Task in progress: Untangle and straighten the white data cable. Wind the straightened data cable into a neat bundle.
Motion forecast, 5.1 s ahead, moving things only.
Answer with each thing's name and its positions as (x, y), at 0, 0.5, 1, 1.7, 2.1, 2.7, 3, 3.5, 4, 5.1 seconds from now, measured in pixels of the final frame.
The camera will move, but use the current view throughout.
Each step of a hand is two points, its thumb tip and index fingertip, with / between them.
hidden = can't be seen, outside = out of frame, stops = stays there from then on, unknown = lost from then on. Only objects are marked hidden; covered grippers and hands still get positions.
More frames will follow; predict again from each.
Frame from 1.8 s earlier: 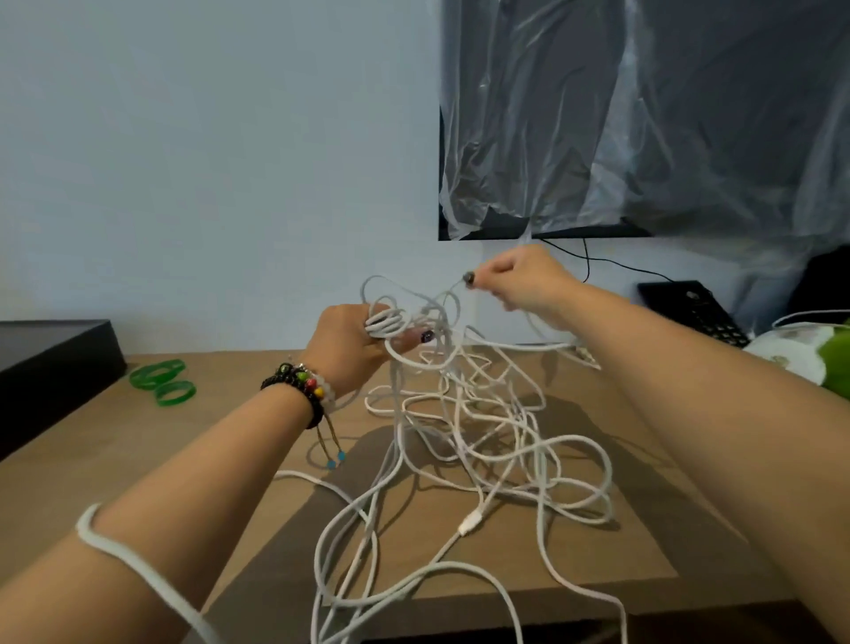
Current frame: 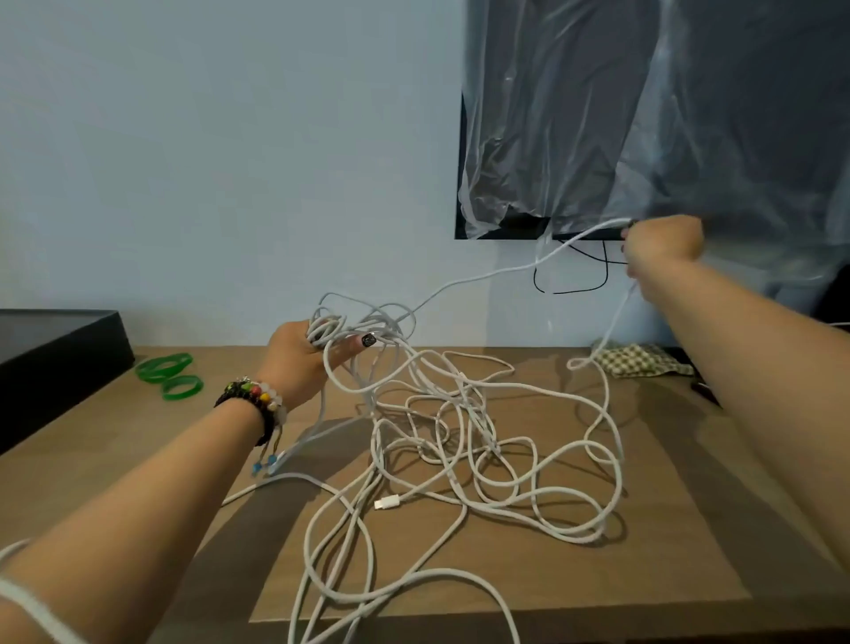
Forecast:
long white data cable: (445, 418) (440, 425) (445, 425) (462, 407) (448, 387) (455, 408) (455, 401) (467, 389) (441, 387) (475, 372)
left hand: (366, 335)/(342, 359) (397, 344)/(380, 358) (392, 343)/(371, 366) (436, 357)/(403, 374) (400, 405)/(373, 413) (380, 430)/(360, 449) (382, 440)/(385, 433) (400, 428)/(403, 443) (407, 290)/(393, 328) (343, 322)/(383, 331)

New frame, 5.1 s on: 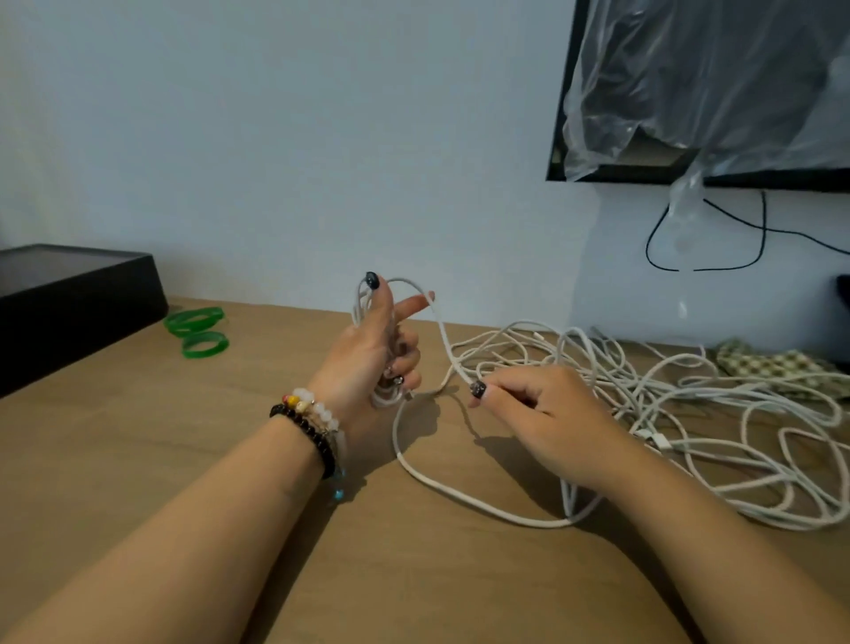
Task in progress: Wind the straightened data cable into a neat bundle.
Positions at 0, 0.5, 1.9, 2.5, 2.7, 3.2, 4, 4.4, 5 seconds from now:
long white data cable: (564, 365) (561, 377) (542, 366) (505, 389) (490, 364) (481, 387) (484, 371) (522, 392) (480, 382)
left hand: (382, 276)/(437, 297) (460, 332)/(402, 340) (380, 278)/(401, 325) (462, 321)/(488, 385) (469, 322)/(493, 399) (510, 473)/(517, 421) (469, 391)/(475, 404) (445, 345)/(455, 359) (483, 364)/(502, 399)
right hand: (479, 384)/(465, 409) (450, 409)/(442, 435) (493, 405)/(483, 416) (506, 350)/(500, 315) (489, 371)/(482, 321) (500, 384)/(473, 360) (502, 370)/(486, 367) (540, 368)/(523, 359) (502, 369)/(493, 358)

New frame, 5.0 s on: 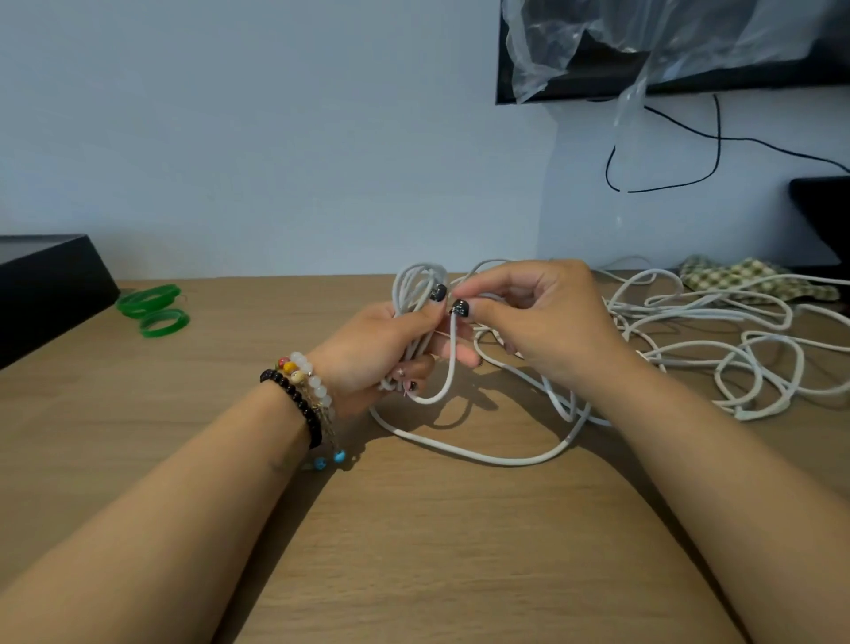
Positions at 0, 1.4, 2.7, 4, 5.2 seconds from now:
long white data cable: (445, 319) (470, 316) (428, 309) (476, 310) (468, 302)
left hand: (446, 300)/(469, 333) (398, 254)/(416, 284) (382, 243)/(412, 286) (340, 219)/(352, 275) (330, 232)/(340, 260)
right hand: (465, 303)/(455, 292) (476, 282)/(463, 304) (444, 321)/(422, 339) (514, 320)/(513, 325) (435, 343)/(430, 375)

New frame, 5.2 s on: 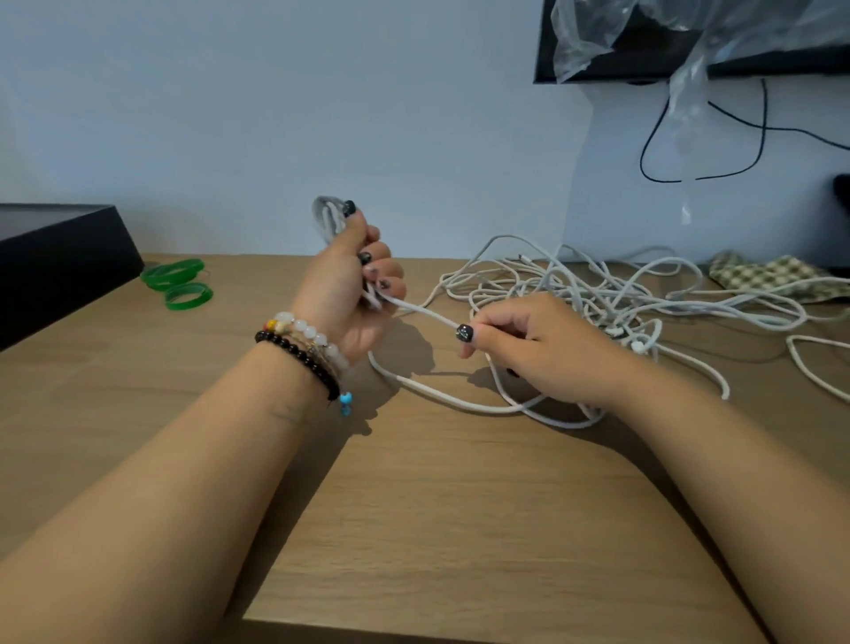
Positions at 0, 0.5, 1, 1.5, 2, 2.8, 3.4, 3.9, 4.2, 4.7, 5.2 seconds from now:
long white data cable: (498, 285) (479, 301) (477, 300) (473, 281) (485, 294) (481, 308) (481, 304) (517, 288) (514, 289) (479, 283) (478, 274)
left hand: (360, 210)/(370, 238) (430, 249)/(442, 275) (482, 291)/(486, 323) (496, 286)/(476, 324) (441, 237)/(431, 271) (450, 302)/(453, 296) (431, 268)/(443, 279) (347, 212)/(351, 220) (392, 219)/(397, 229) (444, 234)/(458, 248) (402, 215)/(410, 227)
right hand: (463, 326)/(456, 358) (497, 290)/(491, 297) (501, 271)/(492, 270) (497, 270)/(500, 277) (516, 297)/(498, 281) (499, 347)/(484, 341) (488, 340)/(484, 324) (600, 286)/(583, 280) (544, 249)/(539, 282) (461, 295)/(460, 316) (490, 293)/(471, 285)

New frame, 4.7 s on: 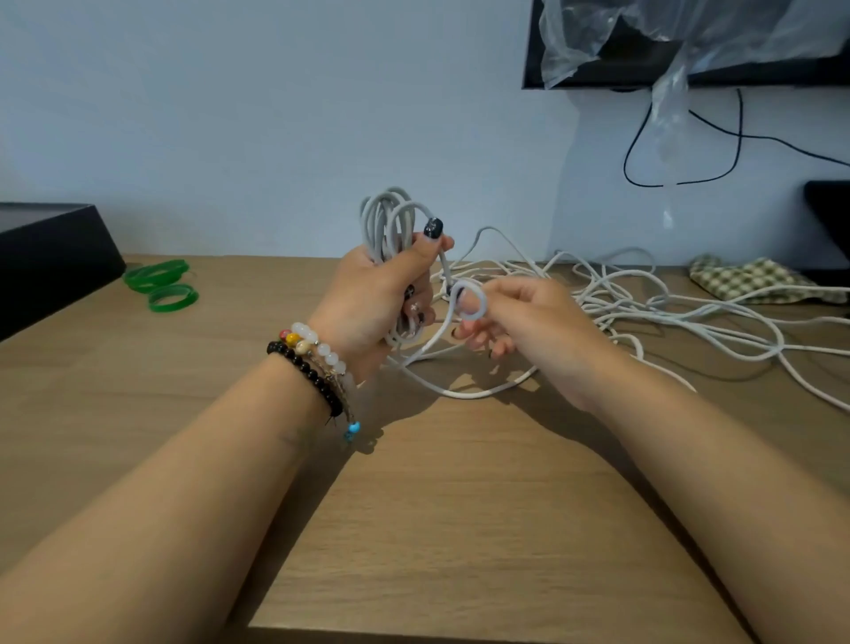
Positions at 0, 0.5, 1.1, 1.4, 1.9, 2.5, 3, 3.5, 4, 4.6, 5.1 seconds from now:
long white data cable: (471, 285) (470, 276) (464, 293) (459, 274) (493, 288) (477, 287) (473, 307) (452, 278) (472, 294) (457, 280) (446, 274)
left hand: (437, 237)/(450, 251) (394, 217)/(403, 229) (398, 206)/(379, 232) (407, 211)/(420, 244) (387, 201)/(401, 250) (418, 215)/(423, 236) (462, 286)/(452, 288) (470, 310)/(473, 308) (465, 268)/(461, 295) (475, 295)/(451, 298) (475, 292)/(489, 299)
right hand: (453, 297)/(452, 318) (482, 295)/(464, 287) (490, 262)/(453, 287) (445, 316)/(423, 329) (421, 341)/(431, 378) (457, 353)/(457, 351) (479, 287)/(479, 300) (500, 260)/(486, 291) (497, 262)/(491, 263) (493, 256)/(489, 258) (491, 259)/(491, 263)

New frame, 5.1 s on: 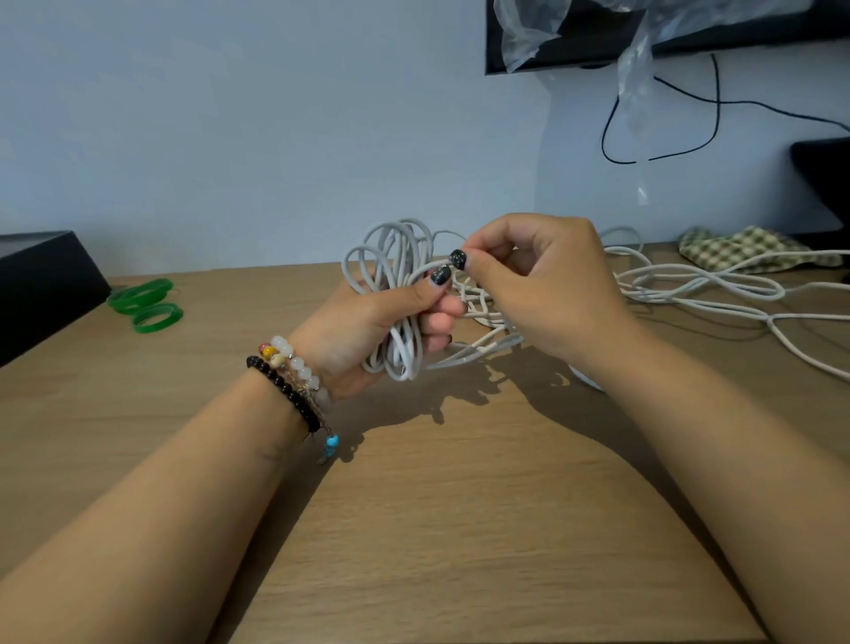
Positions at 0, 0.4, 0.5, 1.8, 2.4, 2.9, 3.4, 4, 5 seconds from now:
long white data cable: (414, 272) (420, 277) (424, 285) (451, 288) (409, 247) (388, 249) (384, 255) (376, 291) (443, 282)
left hand: (446, 288)/(459, 295) (461, 315)/(442, 317) (456, 326)/(443, 329) (376, 214)/(386, 250) (431, 254)/(443, 267) (408, 227)/(408, 252) (399, 226)/(405, 267) (341, 195)/(361, 241) (328, 183)/(312, 230)
right hand: (460, 253)/(458, 257) (460, 253)/(454, 259) (444, 260)/(433, 236) (479, 249)/(471, 269) (439, 279)/(436, 319) (429, 298)/(424, 336) (422, 305)/(410, 341) (420, 323)/(410, 360) (513, 272)/(493, 266)

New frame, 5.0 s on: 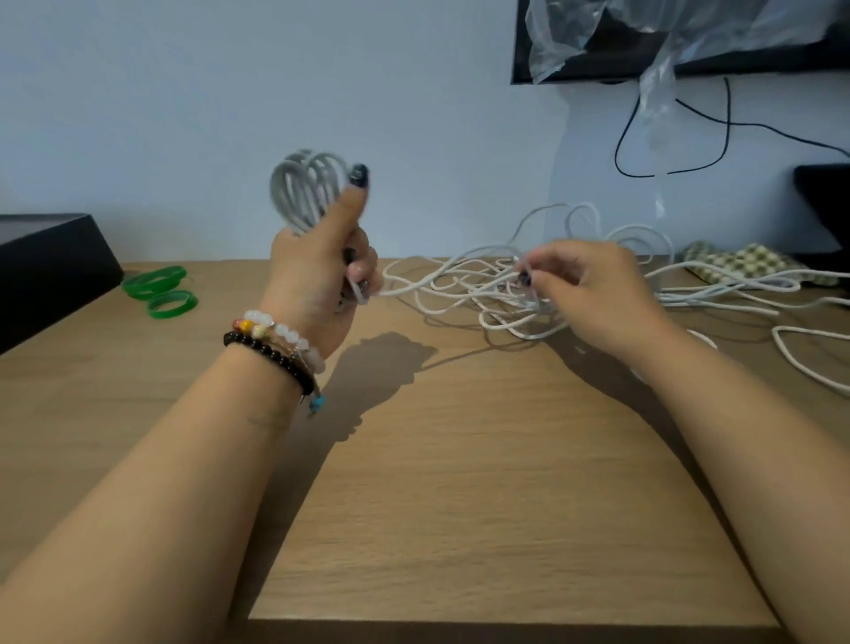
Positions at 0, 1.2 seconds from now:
long white data cable: (465, 281) (484, 306)
left hand: (363, 181)/(346, 225) (384, 203)/(390, 214)
right hand: (531, 276)/(511, 268) (544, 280)/(533, 278)

